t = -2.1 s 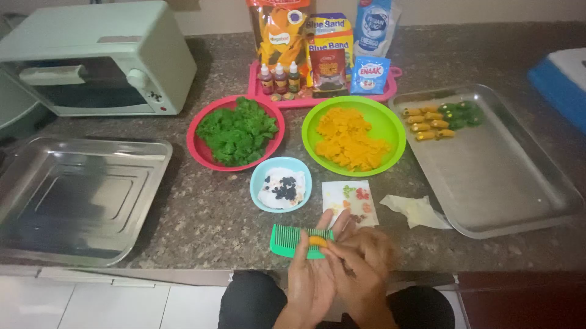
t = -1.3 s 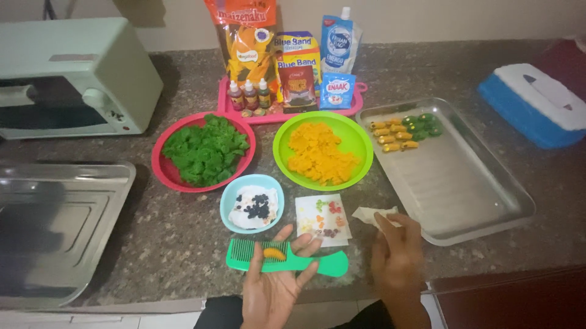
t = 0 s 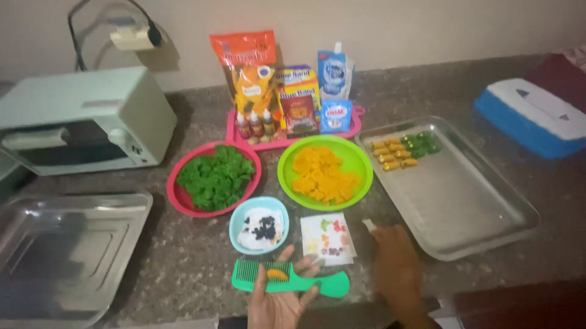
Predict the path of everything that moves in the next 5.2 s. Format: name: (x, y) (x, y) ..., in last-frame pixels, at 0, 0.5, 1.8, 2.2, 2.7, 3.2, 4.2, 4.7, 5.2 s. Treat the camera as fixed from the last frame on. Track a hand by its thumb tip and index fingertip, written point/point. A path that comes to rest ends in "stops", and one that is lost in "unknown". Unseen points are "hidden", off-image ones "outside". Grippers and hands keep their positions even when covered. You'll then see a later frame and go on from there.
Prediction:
crumpled white tissue: (371, 227) (376, 221) (372, 233) (374, 231) (382, 224) (391, 236) stops
left hand: (261, 266)/(292, 249) (264, 265)/(295, 248) (271, 267)/(304, 253) (272, 263)/(306, 253) (266, 270)/(299, 254) (275, 267)/(305, 256) stops
right hand: (380, 248)/(373, 239) (372, 238)/(374, 233) (384, 247)/(382, 240) (378, 246)/(375, 240) (376, 248)/(375, 237) (379, 253)/(371, 243) (336, 258)/(323, 248) (342, 251)/(336, 251) (330, 244)/(322, 240)

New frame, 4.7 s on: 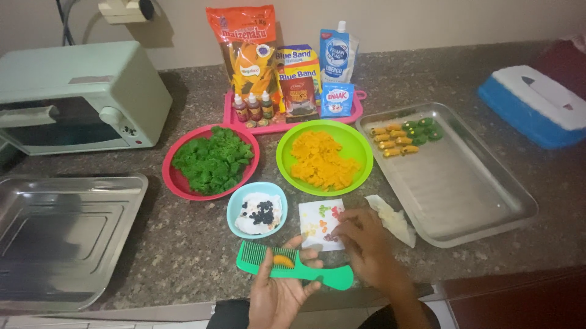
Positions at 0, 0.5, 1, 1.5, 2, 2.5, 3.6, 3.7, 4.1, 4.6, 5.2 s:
small orange dough piece: (284, 260) (280, 264) (275, 262) (274, 264) (271, 269) (268, 270) (269, 266) (274, 268) (276, 265) (278, 264) (265, 268)
left hand: (269, 250)/(301, 239) (271, 250)/(305, 241) (272, 249)/(307, 240) (271, 249)/(305, 240) (273, 249)/(303, 242) (272, 250)/(300, 242) (275, 253)/(297, 244) (273, 251)/(299, 242) (274, 251)/(301, 243) (274, 251)/(302, 242) (273, 253)/(287, 248)
right hand: (340, 236)/(334, 235) (328, 228)/(319, 224) (325, 226)/(325, 225) (321, 224)/(315, 223) (315, 228)/(315, 227) (283, 251)/(275, 253) (286, 265)/(275, 256) (310, 235)/(300, 232) (330, 223)/(322, 224) (318, 230)/(324, 230) (284, 266)/(274, 267)

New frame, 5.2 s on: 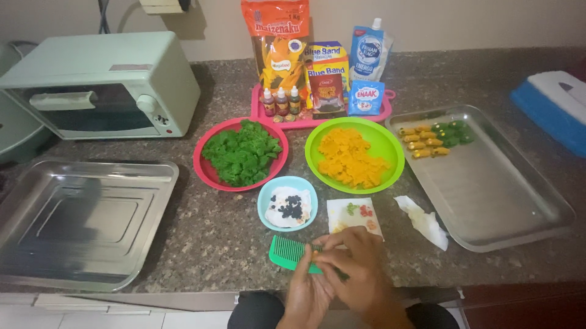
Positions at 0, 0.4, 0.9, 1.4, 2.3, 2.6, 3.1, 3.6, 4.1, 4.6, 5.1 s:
small orange dough piece: (318, 257) (321, 258) (321, 259) (353, 243) (436, 158) stops
left hand: (307, 245)/(321, 241) (310, 249)/(328, 238) (304, 247)/(328, 234) (305, 245)/(330, 236) stops
right hand: (323, 258)/(315, 259) (320, 262)/(315, 247) (319, 268)/(315, 244) (353, 245)/(348, 239) (437, 156)/(430, 159) (459, 145)/(451, 139) (484, 144)/(478, 129) (393, 167)/(384, 163) (392, 163)/(394, 162) (392, 154)/(391, 160) (379, 141)/(377, 142)

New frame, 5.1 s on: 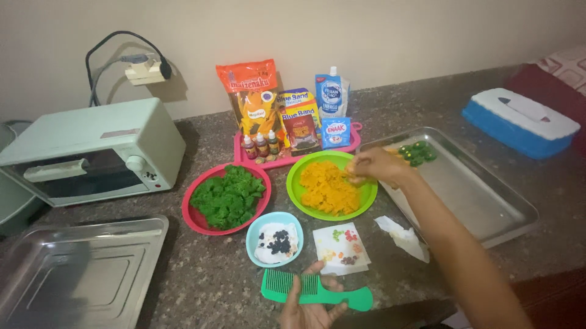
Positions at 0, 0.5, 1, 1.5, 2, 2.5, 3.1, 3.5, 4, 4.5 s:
small orange dough piece: (351, 167) (348, 167) (355, 171) (359, 171) (351, 181) (352, 182) (325, 256) (316, 282) (303, 317) hidden
right hand: (347, 170)/(347, 171) (351, 158)/(343, 156) (359, 163)/(351, 159) (353, 166)/(353, 161) (355, 180)/(349, 185) (351, 183)/(349, 186) (331, 257)/(324, 256) (303, 312)/(301, 305) outside/(304, 316) (273, 326)/(246, 276)

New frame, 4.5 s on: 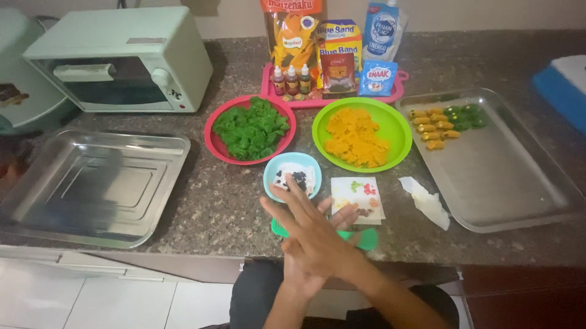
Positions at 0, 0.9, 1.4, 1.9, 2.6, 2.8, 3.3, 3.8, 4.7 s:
green plastic comb: (324, 235) (328, 230) (325, 226) (323, 231) (322, 226) (324, 229) (323, 226) (321, 228) (338, 249)
left hand: (302, 214)/(331, 197) (294, 211)/(334, 203) (295, 211)/(323, 190) (283, 244)/(279, 200) (272, 219)/(322, 197) (292, 227)/(311, 193) (299, 241)/(316, 215) (288, 222)/(321, 199) (308, 238)/(331, 209)
right hand: (281, 249)/(260, 201) (262, 284)/(250, 218) (266, 281)/(254, 218) (295, 224)/(291, 176) (255, 298)/(247, 246) (270, 247)/(260, 198) (271, 264)/(274, 221) (288, 215)/(304, 185) (303, 234)/(313, 180)

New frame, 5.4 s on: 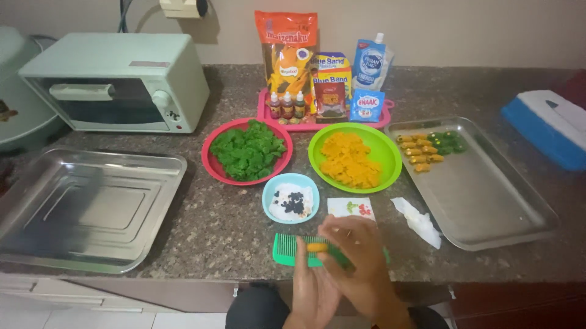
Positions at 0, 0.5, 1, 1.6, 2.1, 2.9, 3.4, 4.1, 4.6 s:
green plastic comb: (329, 254) (331, 262) (340, 271) (332, 261) (333, 261) (339, 265) (339, 267) stops
small orange dough piece: (317, 247) (320, 266) (330, 262) (322, 256) (325, 255) (328, 256) (330, 257) (331, 261) (333, 262)
left hand: (298, 240)/(333, 233) (303, 249)/(334, 238) (321, 258)/(347, 241) (303, 245)/(335, 225) (305, 244)/(337, 225) (311, 247)/(343, 234) (315, 248)/(345, 238) (315, 253)/(346, 243) (315, 253)/(345, 243)
right hand: (319, 246)/(320, 238) (315, 263)/(313, 234) (326, 209)/(319, 192) (321, 259)/(320, 249) (331, 256)/(337, 252) (326, 265)/(333, 246) (328, 261)/(331, 249) (337, 267)/(341, 257) (350, 260)/(349, 262)

